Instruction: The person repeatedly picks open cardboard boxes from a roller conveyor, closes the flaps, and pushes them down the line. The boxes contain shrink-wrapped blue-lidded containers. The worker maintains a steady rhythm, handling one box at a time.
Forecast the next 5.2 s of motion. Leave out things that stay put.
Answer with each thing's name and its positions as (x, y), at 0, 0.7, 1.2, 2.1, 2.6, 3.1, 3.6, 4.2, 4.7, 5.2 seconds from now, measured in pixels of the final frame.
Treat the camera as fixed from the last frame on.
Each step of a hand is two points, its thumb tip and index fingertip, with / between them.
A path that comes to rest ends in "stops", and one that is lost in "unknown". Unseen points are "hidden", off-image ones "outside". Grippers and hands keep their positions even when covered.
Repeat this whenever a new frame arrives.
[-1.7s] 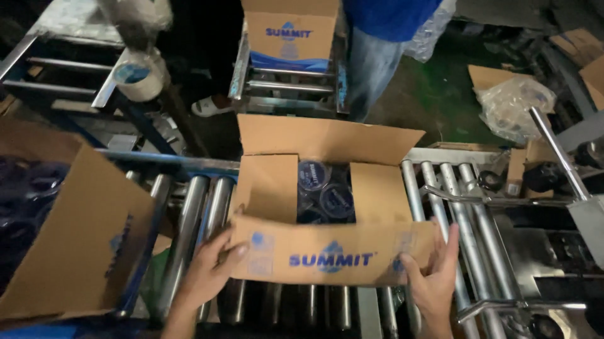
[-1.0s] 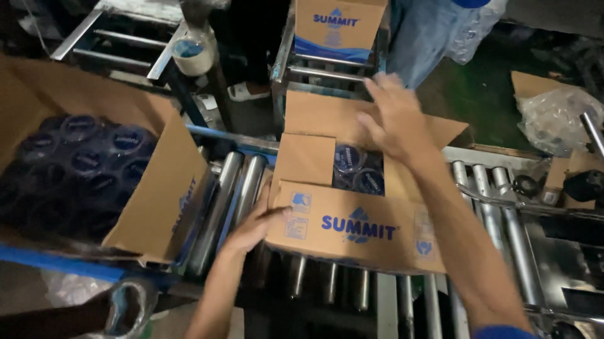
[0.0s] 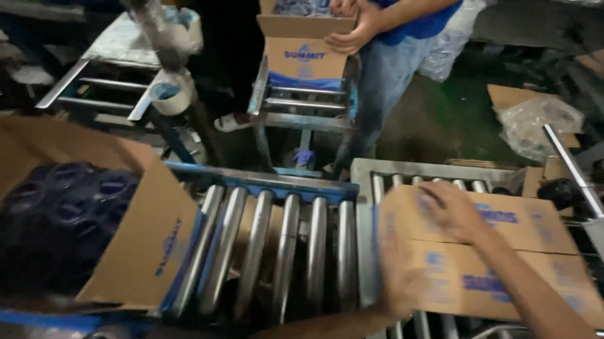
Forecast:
Summit cardboard box: (481, 252) (550, 250) (569, 263) hidden hidden hidden hidden hidden hidden hidden
Summit cardboard box: (307, 42) (307, 42) (307, 42) (345, 240) (437, 215) (436, 238) (499, 261) (554, 271) (554, 271) hidden
Summit cardboard box: (85, 221) (85, 221) (85, 221) (85, 221) (85, 221) (85, 221) (85, 221) (204, 231) (297, 233) (354, 224)
left hand: (444, 290)/(417, 257) (272, 245)/(283, 233) (195, 227)/(198, 209) (243, 274)/(247, 287) (367, 294)/(355, 285) (361, 257)/(340, 226) (456, 263)/(421, 228) outside (218, 280)/(216, 257) (290, 249)/(284, 221)
right hand: (425, 195)/(418, 183) (533, 266)/(524, 260) (477, 276)/(470, 269) (426, 334)/(408, 313) (543, 275)/(507, 269) (445, 182)/(441, 170) (509, 252)/(504, 229) (261, 337)/(250, 315) (373, 306)/(368, 290) (390, 160)/(408, 125)

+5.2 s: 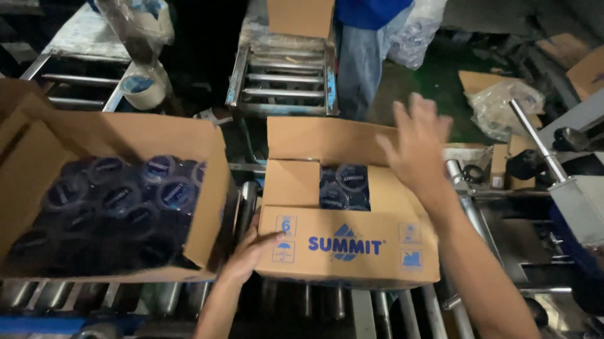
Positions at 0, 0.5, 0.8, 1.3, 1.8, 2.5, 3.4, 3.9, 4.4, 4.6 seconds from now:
Summit cardboard box: (344, 207) (356, 206) (378, 224) (496, 223) (510, 225) (494, 214) (457, 224) (505, 204) (533, 210) (515, 225)
left hand: (283, 234)/(276, 210) (293, 233)/(283, 203) (315, 238)/(298, 208) (449, 247)/(404, 208) (449, 220)/(427, 187) (429, 172)/(414, 174) (414, 176)/(399, 176) (452, 178)/(447, 180) (456, 195)/(449, 168) (470, 199)/(456, 166)
right hand: (376, 143)/(391, 109) (304, 130)/(315, 123) (304, 177)/(315, 165) (416, 182)/(413, 171) (445, 189)/(445, 171) (483, 243)/(494, 229) (519, 225)/(526, 219) (550, 267)/(538, 251) (505, 269)/(485, 253) (513, 267)/(499, 256)

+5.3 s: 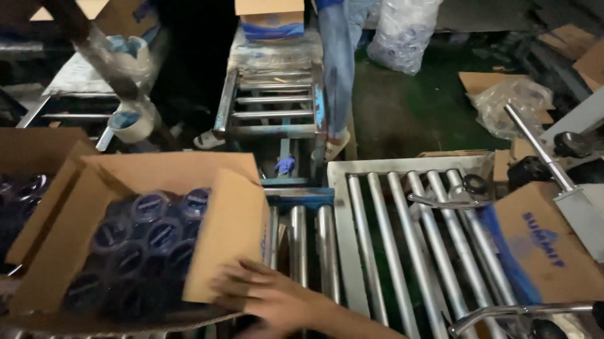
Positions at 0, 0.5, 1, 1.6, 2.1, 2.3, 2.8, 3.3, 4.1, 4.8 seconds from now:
Summit cardboard box: (151, 240) (208, 245) (301, 238) (299, 258) (335, 256) (407, 253) (518, 250) (518, 250) hidden hidden
Summit cardboard box: (28, 198) (28, 198) (28, 198) (28, 198) (28, 198) (28, 198) (28, 198) (6, 224) (56, 279) (50, 310)
right hand: (241, 332)/(222, 298) (271, 330)/(274, 319) (374, 293)/(393, 269) (301, 214)/(317, 213) (329, 200)/(333, 187) (402, 196)/(402, 189) (414, 262)/(405, 237) (472, 280)/(467, 273) (391, 268)/(387, 253) (272, 244)/(271, 225)

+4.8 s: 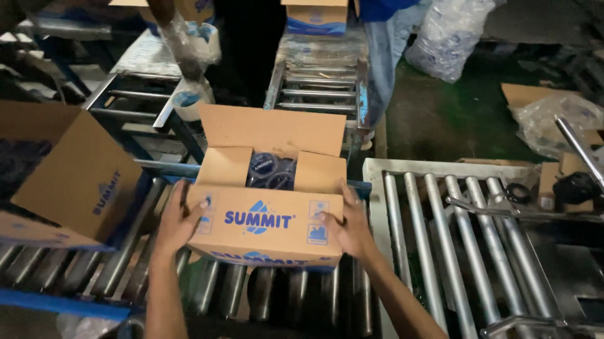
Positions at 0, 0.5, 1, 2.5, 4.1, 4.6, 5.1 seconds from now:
Summit cardboard box: (269, 193) (261, 215) (342, 232) (597, 275) hidden hidden hidden
Summit cardboard box: (61, 174) (61, 174) (61, 174) (201, 211) (553, 256) (580, 253) (580, 253)
Summit cardboard box: hidden hidden outside outside outside outside (98, 187)
left hand: (214, 202)/(196, 197) (214, 203)/(193, 196) (276, 231)/(269, 211) (224, 298)/(225, 289) (467, 249)/(458, 234) (173, 189)/(150, 181) (136, 184)/(105, 180)
right hand: (322, 221)/(320, 205) (270, 174)/(268, 161) (319, 180)/(328, 179) (258, 270)/(248, 251) (469, 256)/(464, 231) (503, 290)/(500, 277) (502, 286)/(498, 274)

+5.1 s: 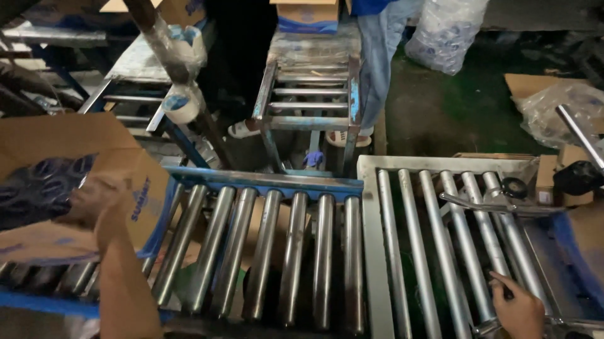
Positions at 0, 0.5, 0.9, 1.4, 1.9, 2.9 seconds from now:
Summit cardboard box: (71, 188) (84, 187) (105, 194) (201, 208) (274, 217) (319, 214)
left hand: (126, 183)/(96, 180) (171, 180)/(117, 177) (207, 184)/(157, 185) (343, 306)/(351, 271) (207, 288)/(190, 253) (270, 225)/(250, 202)
right hand: (498, 285)/(495, 273) (496, 285)/(493, 273) (496, 287)/(489, 274) (482, 284)/(481, 277) (386, 280)/(388, 244) (375, 168)/(394, 135)

